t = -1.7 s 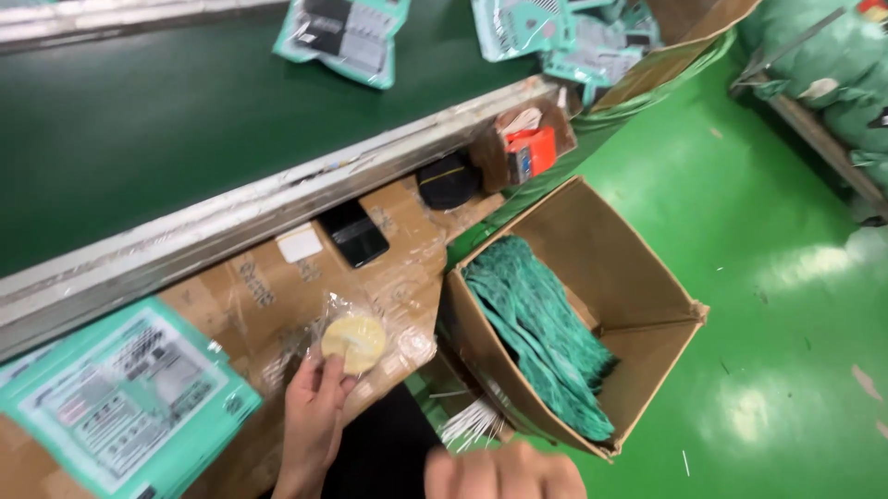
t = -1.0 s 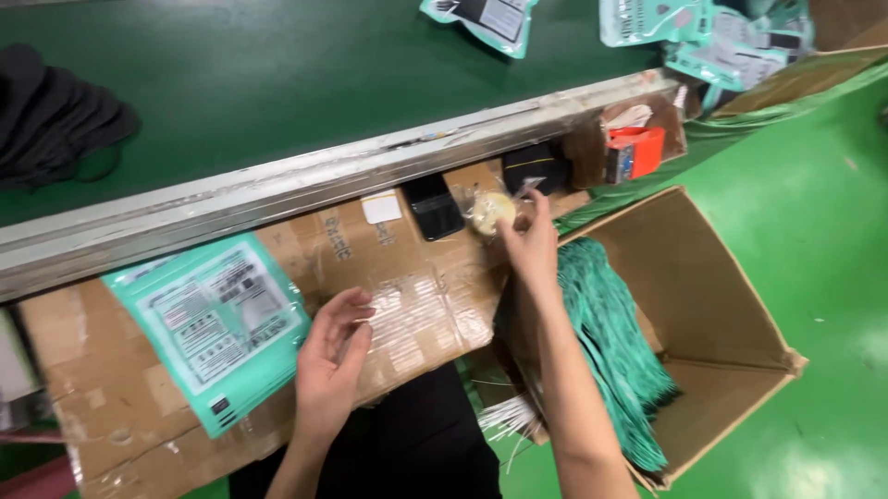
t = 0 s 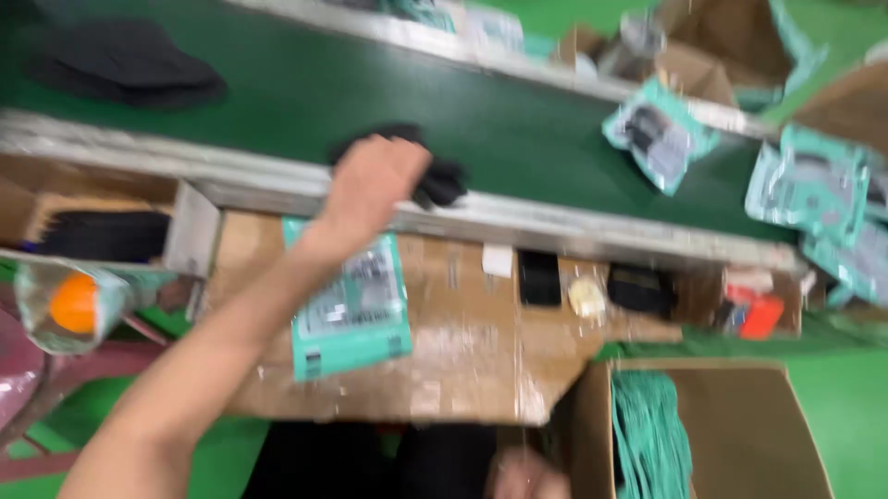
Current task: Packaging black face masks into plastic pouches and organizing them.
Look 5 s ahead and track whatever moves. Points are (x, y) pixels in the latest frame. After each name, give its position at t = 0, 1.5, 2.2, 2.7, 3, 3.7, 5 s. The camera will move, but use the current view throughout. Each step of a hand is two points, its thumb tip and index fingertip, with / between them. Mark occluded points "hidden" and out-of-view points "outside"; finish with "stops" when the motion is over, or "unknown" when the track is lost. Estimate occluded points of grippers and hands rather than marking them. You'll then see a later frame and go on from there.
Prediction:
stack of black face masks: (409, 166) (432, 372) (447, 365) (436, 309) (435, 338) (447, 418) (446, 400)
teal plastic pouch: (352, 308) (353, 305) (436, 299) (396, 281) (445, 335) (469, 400) (464, 391)
left hand: (412, 177)/(419, 168) (359, 356)/(366, 347) (418, 373)/(408, 367) (408, 350)/(405, 334) (475, 440)/(481, 425) (422, 377)/(420, 365) (448, 378)/(443, 374)
right hand: (527, 485)/(555, 465) (459, 363)/(465, 348) (460, 360)/(470, 343) (444, 369)/(439, 363) (483, 373)/(486, 359) (533, 370)/(535, 365) (488, 396)/(493, 382)

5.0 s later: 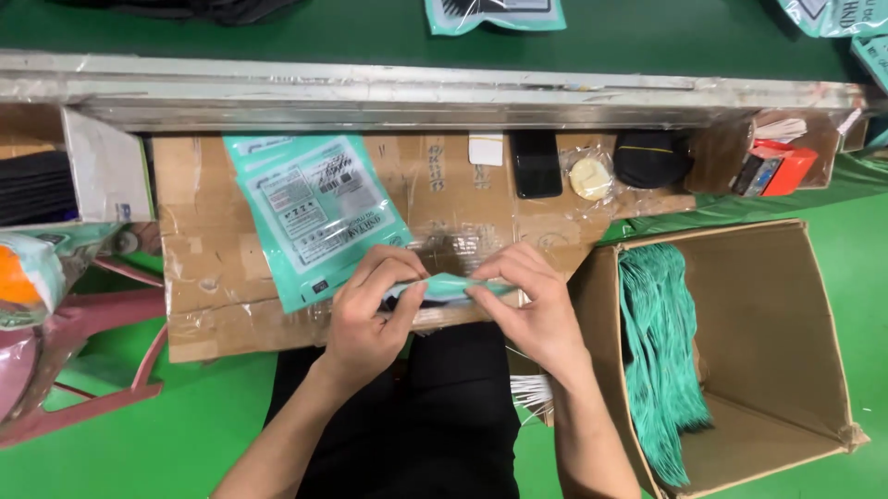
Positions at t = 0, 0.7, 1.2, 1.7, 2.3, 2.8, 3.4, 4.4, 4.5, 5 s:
stack of black face masks: (430, 301) (606, 174) (724, 89) hidden hidden hidden hidden hidden hidden hidden
teal plastic pouch: (444, 291) (451, 299) (759, 85) hidden hidden hidden hidden hidden hidden hidden
teal pouch filled with masks: (495, 11) (495, 11) (495, 11) outside outside outside hidden hidden hidden hidden
left hand: (422, 282)/(416, 278) (444, 300)/(439, 291) unknown
right hand: (472, 292)/(475, 277) (459, 299)/(459, 288) (797, 167)/(769, 166) (480, 93)/(483, 13) (640, 45)/outside (852, 40)/outside (861, 21)/(858, 3) (771, 118)/(804, 131) (768, 116)/(812, 130) (786, 117)/(835, 137)

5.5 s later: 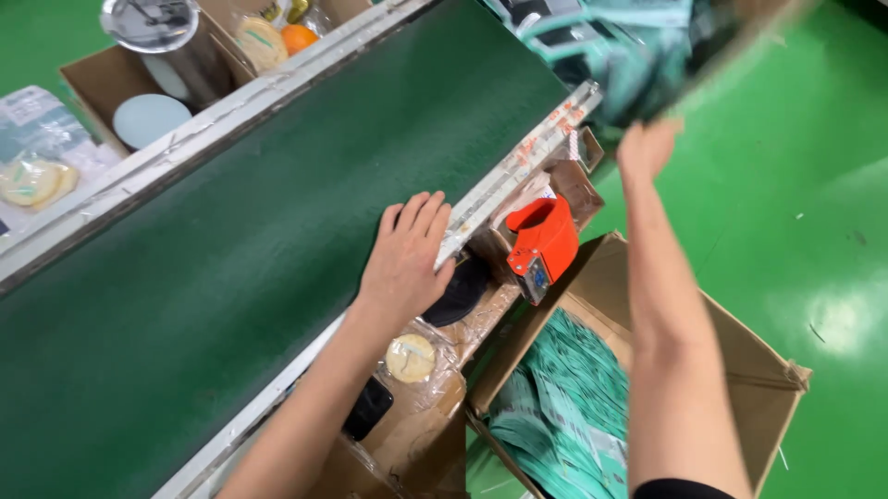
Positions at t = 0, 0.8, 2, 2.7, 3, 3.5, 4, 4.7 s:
large cardboard box of filled pouches: (666, 42) (656, 37) (545, 324) stops
stack of black face masks: hidden hidden outside outside outside (378, 484) (400, 465) outside
left hand: (449, 260)/(444, 203) (453, 264)/(450, 208) outside outside outside/(291, 480) outside/(324, 455) outside outside
right hand: (642, 130)/(663, 136) (650, 128)/(657, 126) (498, 409)/(492, 404) outside/(353, 469) outside/(385, 428) outside/(393, 472) (421, 467)/(422, 435) outside

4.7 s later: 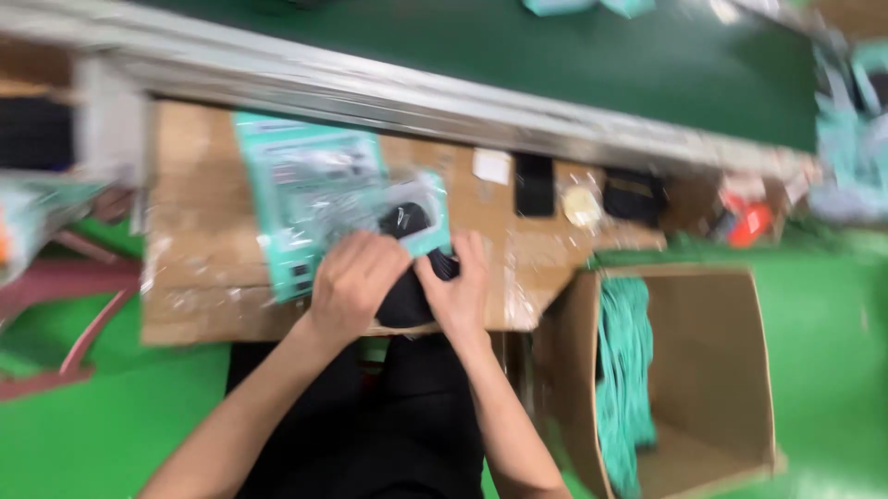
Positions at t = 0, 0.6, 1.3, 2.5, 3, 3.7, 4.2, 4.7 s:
stack of black face masks: (411, 270) (436, 206) hidden (403, 287) (420, 294) (415, 299) hidden hidden
teal plastic pouch: (382, 222) (337, 171) (454, 261) (415, 282) (420, 279) (428, 290) (425, 284) hidden
left hand: (394, 263)/(397, 251) (411, 225)/(389, 201) (459, 259)/(466, 219) (371, 230)/(373, 226) (395, 246)/(401, 245) (421, 252)/(419, 246) (434, 275)/(426, 260) outside
right hand: (420, 254)/(436, 238) (472, 228)/(492, 209) (479, 276)/(494, 261) (499, 247)/(500, 246) (490, 247)/(484, 244) (457, 261)/(456, 249) (450, 277)/(448, 261) (687, 211)/(686, 197)

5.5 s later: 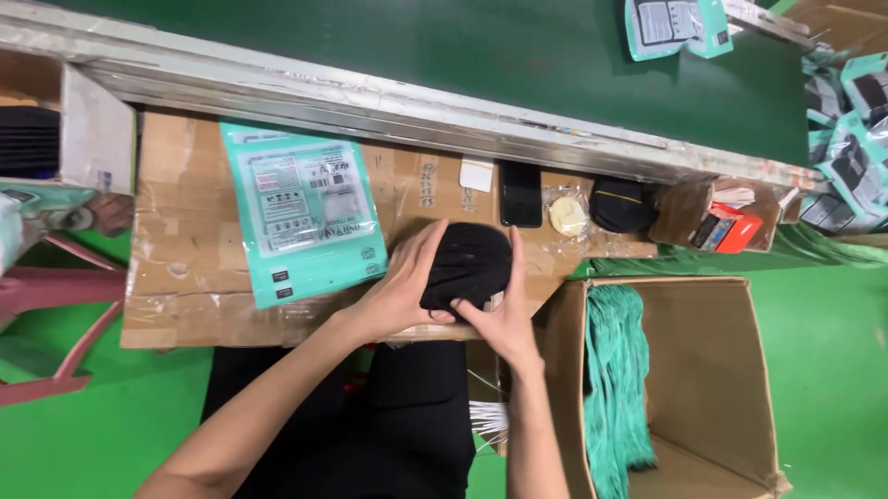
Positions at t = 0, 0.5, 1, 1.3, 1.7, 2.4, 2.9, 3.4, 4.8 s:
stack of black face masks: (468, 268) (468, 270) (476, 269) (433, 264) (387, 292) (426, 244) (424, 226) (414, 297) hidden
teal plastic pouch: (308, 218) (308, 218) (308, 218) (309, 214) (315, 226) (358, 187) (420, 219) (435, 281) hidden
left hand: (454, 322)/(439, 220) (457, 309)/(437, 221) (428, 291)/(426, 247) (330, 256)/(337, 247) (343, 266)/(350, 250) (391, 260)/(378, 242) (447, 363)/(445, 355) (385, 263)/(383, 246) outside
right hand: (455, 300)/(515, 227) (448, 296)/(503, 231) (497, 276)/(501, 261) (466, 259)/(476, 240) (403, 276)/(402, 264) (448, 262)/(466, 237) (461, 266)/(462, 254) (512, 263)/(528, 241) (499, 248)/(506, 221)

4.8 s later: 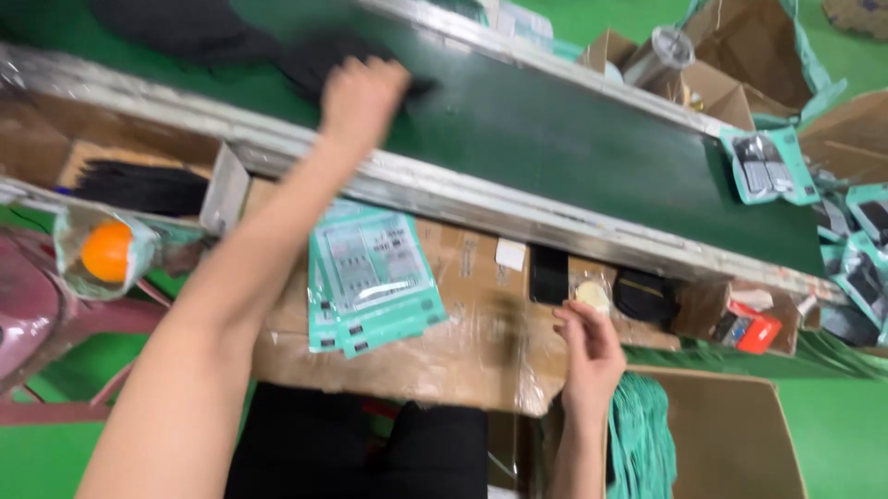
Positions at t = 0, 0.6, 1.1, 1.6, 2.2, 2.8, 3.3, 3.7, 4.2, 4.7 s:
stack of black face masks: (347, 72) (531, 336) (530, 348) (510, 342) (465, 334) (465, 306) (470, 334) (476, 365) (471, 378) (635, 321)
teal plastic pouch: (377, 277) (377, 277) (377, 277) (401, 274) (457, 277) (427, 243) (513, 334) (502, 351) (490, 364) (638, 327)
left hand: (392, 82)/(388, 83) (506, 382)/(509, 289) (514, 364)/(512, 299) (409, 315)/(413, 307) (457, 325)/(464, 316) (443, 314)/(439, 299) (492, 350)/(499, 317) (473, 316)/(480, 307) (482, 334)/(484, 326) (415, 203)/(409, 178)
right hand: (567, 327)/(576, 305) (518, 363)/(568, 330) (527, 374)/(558, 339) (537, 341)/(536, 328) (477, 327)/(490, 321) (476, 350)/(473, 342) (506, 356)/(524, 337) (559, 352)/(562, 344) (531, 349)/(531, 345) (667, 352)/(671, 334)

